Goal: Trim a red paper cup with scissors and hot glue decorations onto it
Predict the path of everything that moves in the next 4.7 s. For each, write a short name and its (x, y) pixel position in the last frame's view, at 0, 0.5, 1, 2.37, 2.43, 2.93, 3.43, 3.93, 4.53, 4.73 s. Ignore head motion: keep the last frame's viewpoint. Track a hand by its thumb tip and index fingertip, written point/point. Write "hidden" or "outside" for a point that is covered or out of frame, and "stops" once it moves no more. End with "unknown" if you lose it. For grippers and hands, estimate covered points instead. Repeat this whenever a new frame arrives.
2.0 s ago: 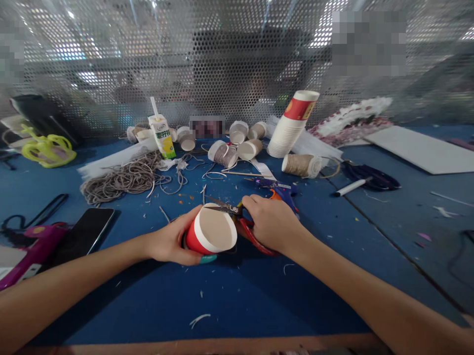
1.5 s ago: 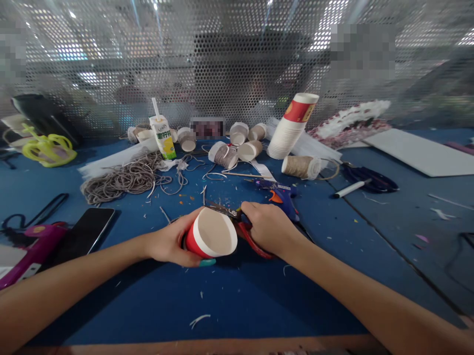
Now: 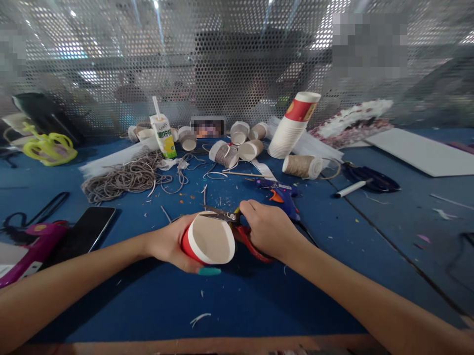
red and white paper cup: (208, 240) (206, 246) (206, 248) (206, 249) (206, 247) (202, 203) (206, 191) (188, 182) (220, 189) (216, 188)
scissors with red and yellow handles: (239, 223) (238, 225) (236, 228) (233, 227) (238, 221) (241, 206) (248, 209) stops
left hand: (200, 275)/(226, 223) (190, 282)/(221, 234) (188, 282)/(224, 236) (186, 286)/(221, 247) (188, 284)/(221, 243) (208, 222)/(206, 194) (210, 206)/(198, 181) (194, 181)/(189, 160) (223, 191)/(231, 154) (210, 197)/(200, 151)
right hand: (249, 220)/(243, 216) (241, 225)/(240, 217) (245, 223)/(238, 221) (235, 222)/(236, 222) (234, 218)/(239, 219) (245, 199)/(254, 196) unknown

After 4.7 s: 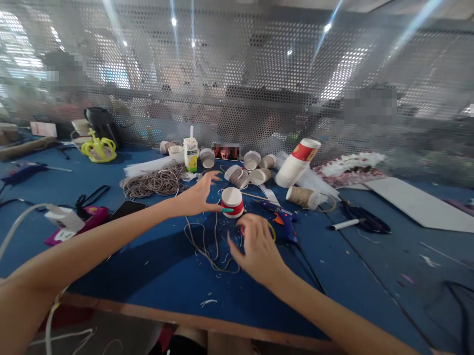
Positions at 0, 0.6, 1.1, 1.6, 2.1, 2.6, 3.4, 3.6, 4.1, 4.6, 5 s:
red and white paper cup: (232, 203) (229, 217) (228, 218) (227, 219) (228, 216) (223, 221) (222, 226) (222, 226) (223, 226) (222, 224) (218, 211)
scissors with red and yellow handles: (270, 229) (250, 222) (271, 220) (326, 223) (327, 236) (329, 250) stops
blue hot glue gun: (284, 218) (284, 218) (284, 218) (284, 218) (284, 218) (272, 207) (272, 206) (273, 207) (273, 208) (273, 206) (275, 202)
left hand: (227, 209)/(223, 173) (232, 219)/(231, 200) (230, 236)/(228, 207) (218, 227)/(213, 204) (232, 225)/(230, 205) (227, 223)/(224, 207) (227, 229)/(222, 209) (227, 228)/(223, 209) (227, 228)/(222, 209) (226, 227)/(220, 207) (222, 224)/(215, 190)
right hand: (233, 236)/(236, 225) (250, 232)/(246, 212) (279, 226)/(269, 210) (342, 240)/(326, 225) (289, 218)/(303, 222) (270, 215)/(279, 223) (263, 217)/(282, 215) (266, 218)/(283, 218) (268, 218)/(283, 218) (264, 217)/(285, 216) (264, 212)/(284, 212)

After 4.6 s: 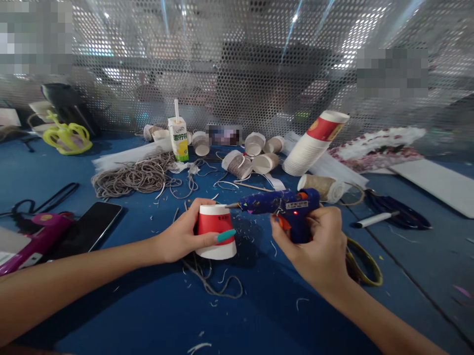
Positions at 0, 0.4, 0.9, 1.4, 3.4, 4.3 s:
red and white paper cup: (216, 231) (210, 212) (210, 214) (210, 214) (211, 216) (214, 224)
blue hot glue gun: (287, 206) (291, 200) (290, 202) (287, 204) (296, 196) (284, 207)
left hand: (221, 235)/(214, 205) (216, 228)/(206, 184) (218, 219)/(220, 199) (204, 208)/(221, 188) (216, 222)/(213, 197) (217, 226)/(218, 206)
right hand: (273, 219)/(303, 218) (274, 213)/(301, 212) (272, 215)/(299, 212) (271, 217)/(296, 214) (275, 210)/(304, 209) (272, 220)/(300, 222)

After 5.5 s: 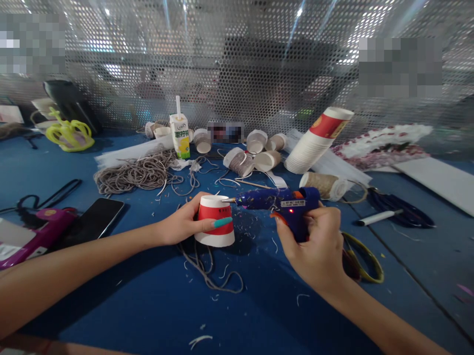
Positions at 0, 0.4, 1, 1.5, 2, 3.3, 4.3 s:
blue hot glue gun: (287, 204) (287, 204) (293, 203) (288, 202) (288, 203) (287, 203) (289, 195)
left hand: (219, 222)/(219, 203) (219, 222)/(218, 203) (219, 222)/(218, 203) (219, 222)/(218, 203) (217, 222)/(217, 203) (217, 221)/(218, 203) (220, 238)/(225, 203)
right hand: (278, 216)/(302, 220) (278, 217)/(303, 218) (275, 217)/(307, 218) (274, 216)/(304, 218) (278, 217)/(303, 218) (282, 217)/(302, 219) (275, 205)/(303, 206)

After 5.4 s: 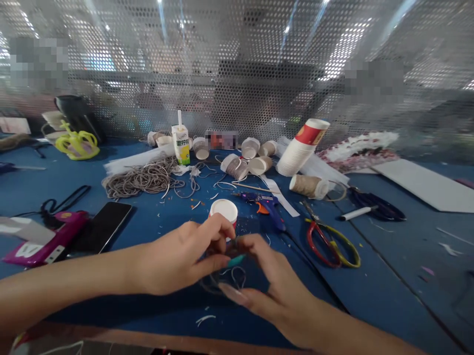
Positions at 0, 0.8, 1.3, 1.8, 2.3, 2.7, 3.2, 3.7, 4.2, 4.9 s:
length of grey cord: (224, 278) (227, 265) (248, 268) (251, 264) (245, 254) (226, 254) (228, 255) (233, 235) (237, 229) (237, 228)
left hand: (226, 255)/(232, 242) (160, 255)/(174, 254) (233, 271)/(234, 242) (238, 269)/(231, 233) (223, 267)/(211, 279) (229, 260)/(215, 265) (229, 256)/(213, 255) (218, 245)/(231, 203) (216, 243)/(236, 213) (222, 240)/(237, 216)
right hand: (235, 279)/(233, 250) (294, 223)/(292, 237) (257, 244)/(253, 258) (246, 239)/(244, 253) (257, 228)/(264, 236) (229, 281)/(228, 243) (235, 246)/(246, 267) (241, 228)/(243, 244) (240, 225)/(244, 239) (243, 224)/(245, 240)

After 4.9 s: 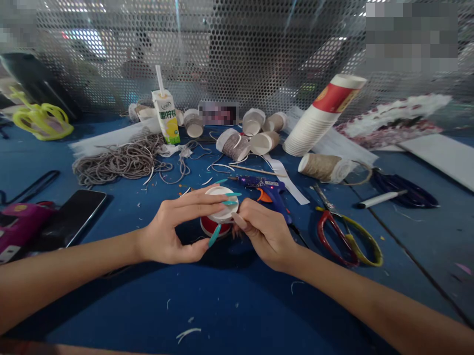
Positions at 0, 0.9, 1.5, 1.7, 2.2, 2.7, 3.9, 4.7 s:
length of grey cord: (232, 221) (232, 219) (234, 219) (234, 219) (234, 216) (235, 216) (239, 214) (251, 241)
left hand: (210, 239)/(231, 208) (209, 240)/(231, 209) (213, 235)/(229, 210) (211, 234)/(228, 212) (212, 232)/(229, 211) (208, 236)/(229, 211) (198, 231)/(229, 212) (189, 231)/(230, 211)
right hand: (240, 217)/(241, 237) (239, 216)/(241, 234) (240, 215)/(244, 234) (239, 215)/(245, 233) (241, 214)/(248, 232) (239, 213)/(247, 231) (243, 210)/(246, 228) (270, 189)/(263, 186)

